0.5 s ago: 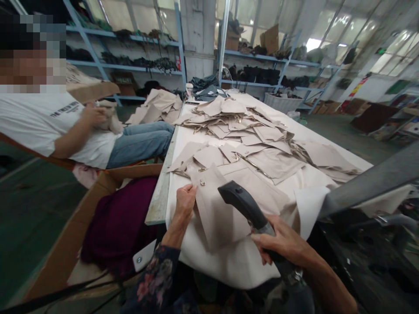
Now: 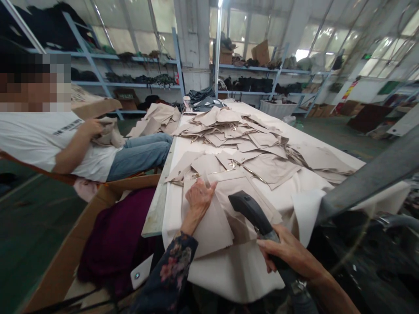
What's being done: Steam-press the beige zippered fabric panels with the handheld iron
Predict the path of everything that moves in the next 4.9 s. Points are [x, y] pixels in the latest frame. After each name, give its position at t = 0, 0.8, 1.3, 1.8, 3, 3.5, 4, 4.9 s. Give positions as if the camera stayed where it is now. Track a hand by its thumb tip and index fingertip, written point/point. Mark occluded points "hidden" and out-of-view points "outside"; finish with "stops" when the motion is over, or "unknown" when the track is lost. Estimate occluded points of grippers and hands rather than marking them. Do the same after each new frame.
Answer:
black handheld iron with hose: [257, 216] [222, 203] [222, 187] [251, 233] [260, 187] [275, 185] [318, 267] outside
beige zippered fabric panel: [226, 208] [223, 206] [217, 212] [221, 209] [221, 210] [222, 211] [220, 214] [216, 222]
left hand: [213, 184]/[202, 184] [201, 191]/[202, 182] [199, 192]/[201, 184] [200, 193]/[201, 184] [201, 192]/[200, 184] [202, 193]/[201, 185] [201, 231]/[204, 226] [218, 249]/[217, 252]
right hand: [257, 242]/[265, 250] [221, 220]/[225, 222] [216, 197]/[223, 205] [257, 271]/[262, 272] [253, 192]/[258, 202] [269, 194]/[274, 201] [319, 301]/outside outside

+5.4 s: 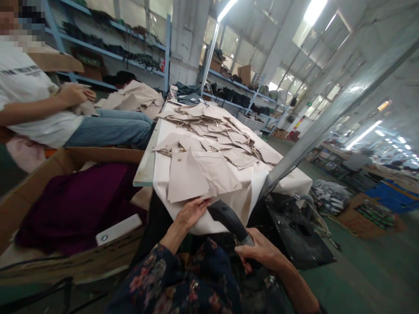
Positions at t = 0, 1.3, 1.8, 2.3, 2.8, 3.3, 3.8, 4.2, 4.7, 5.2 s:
black handheld iron with hose: [233, 223] [250, 208] [247, 172] [247, 173] [250, 178] [244, 171] [235, 161] [226, 152] [230, 156] [236, 157]
beige zippered fabric panel: [200, 175] [192, 168] [196, 166] [199, 163] [187, 171] [184, 170] [182, 166] stops
left hand: [203, 200]/[204, 195] [175, 167]/[173, 164] unknown
right hand: [236, 249]/[238, 249] [250, 226]/[252, 233] [244, 180]/[247, 188] [244, 180]/[246, 188] [247, 185]/[249, 193] [241, 179]/[244, 187] [234, 168]/[236, 175] [224, 158]/[227, 165] [228, 167]/[231, 172] [233, 168]/[236, 174]

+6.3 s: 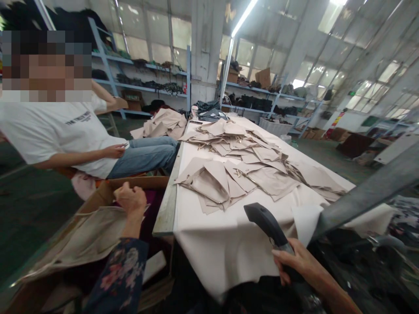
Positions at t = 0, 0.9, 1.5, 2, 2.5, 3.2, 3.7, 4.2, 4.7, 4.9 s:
black handheld iron with hose: [270, 226] [229, 200] [221, 189] [224, 185] [265, 205] [264, 231] [267, 226] [264, 225] [260, 226] [263, 218]
beige zippered fabric panel: [82, 244] [133, 132] stops
beige zippered fabric panel: [207, 182] [216, 177] [213, 175] [216, 179] [222, 186] [226, 187] [225, 186] [226, 186] stops
left hand: [137, 186]/[140, 181] [197, 188]/[198, 185] [196, 189]/[198, 187] [196, 190]/[199, 187] [200, 194]/[200, 189] [219, 203]/[213, 195] [219, 204]/[213, 196] [206, 205]/[205, 204] [214, 190]/[209, 194] [214, 190]/[209, 195]
right hand: [269, 250]/[278, 263] [228, 214]/[232, 218] [219, 199]/[223, 206] [221, 194]/[226, 203] [263, 216]/[267, 225] [264, 252]/[269, 255] [267, 243]/[273, 251] [263, 242]/[270, 250] [265, 249]/[271, 257] [266, 241]/[271, 247]

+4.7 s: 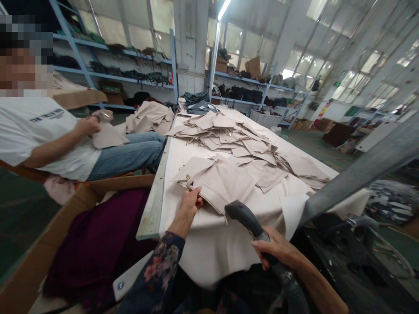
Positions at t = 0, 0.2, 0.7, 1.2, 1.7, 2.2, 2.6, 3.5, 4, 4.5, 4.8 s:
black handheld iron with hose: [249, 221] [252, 212] [220, 191] [229, 179] [214, 185] [224, 186] [248, 208] [226, 195] [221, 194] [223, 186] [221, 193]
beige zippered fabric panel: [217, 182] [218, 181] [213, 184] [214, 192] [211, 194] [213, 194] [215, 192] [215, 191] [216, 197] stops
left hand: [203, 187]/[198, 191] [203, 187]/[198, 192] [203, 190]/[202, 193] [200, 190]/[199, 192] [204, 191]/[203, 194] [203, 192]/[202, 192] [186, 177]/[193, 177] [205, 193]/[205, 187] [196, 182]/[195, 182] [197, 185]/[197, 185] [196, 185]/[198, 189]
right hand: [253, 244]/[259, 250] [255, 236]/[260, 242] [221, 208]/[225, 212] [226, 193]/[231, 200] [213, 200]/[218, 206] [224, 202]/[229, 209] [250, 229]/[258, 239] [226, 213]/[232, 218] [223, 212]/[230, 217] [221, 202]/[227, 208] [225, 213]/[231, 218]

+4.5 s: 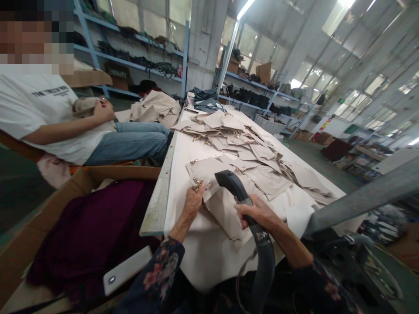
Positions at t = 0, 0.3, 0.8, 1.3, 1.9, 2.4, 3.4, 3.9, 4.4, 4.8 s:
black handheld iron with hose: [238, 190] [236, 197] [254, 196] [275, 285] [280, 261] [297, 275] [260, 222] [273, 227] [261, 207] [239, 212]
beige zippered fabric panel: [224, 199] [223, 199] [224, 197] [228, 198] [230, 196] [239, 167] [224, 181] stops
left hand: [206, 185]/[206, 185] [205, 185]/[206, 189] [202, 184]/[200, 187] [203, 185]/[200, 187] [205, 178]/[204, 181] [237, 191]/[243, 182] [221, 215]/[231, 204] [221, 214]/[230, 204] [213, 209]/[223, 203] [184, 192]/[192, 188]
right hand: [235, 207]/[241, 214] [240, 219]/[246, 225] [251, 216]/[257, 224] outside [287, 303]/[291, 308] outside [266, 242]/[271, 247] [279, 250]/[285, 257] [262, 227]/[267, 235] [244, 236]/[248, 239]

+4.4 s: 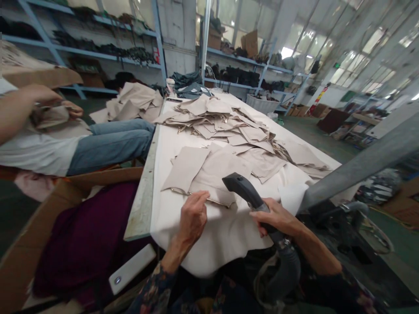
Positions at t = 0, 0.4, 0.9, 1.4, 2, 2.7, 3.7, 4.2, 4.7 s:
black handheld iron with hose: [248, 193] [224, 203] [199, 202] [220, 191] [200, 185] [204, 176] [241, 197] [243, 201] [241, 204]
beige zippered fabric panel: [206, 173] [210, 171] [205, 171] [209, 170] [206, 167] [206, 172] [176, 171] [159, 170] [94, 181]
left hand: [199, 202]/[209, 194] [168, 189]/[177, 183] [168, 190]/[176, 182] [188, 182]/[187, 181] [182, 183]/[188, 179] [181, 182]/[183, 177] unknown
right hand: [250, 214]/[256, 221] [229, 226]/[235, 229] [199, 219]/[207, 221] [221, 210]/[228, 217] [203, 203]/[209, 206] [204, 193]/[210, 199] [243, 221]/[245, 222] [244, 221]/[250, 229] [240, 223]/[248, 230]

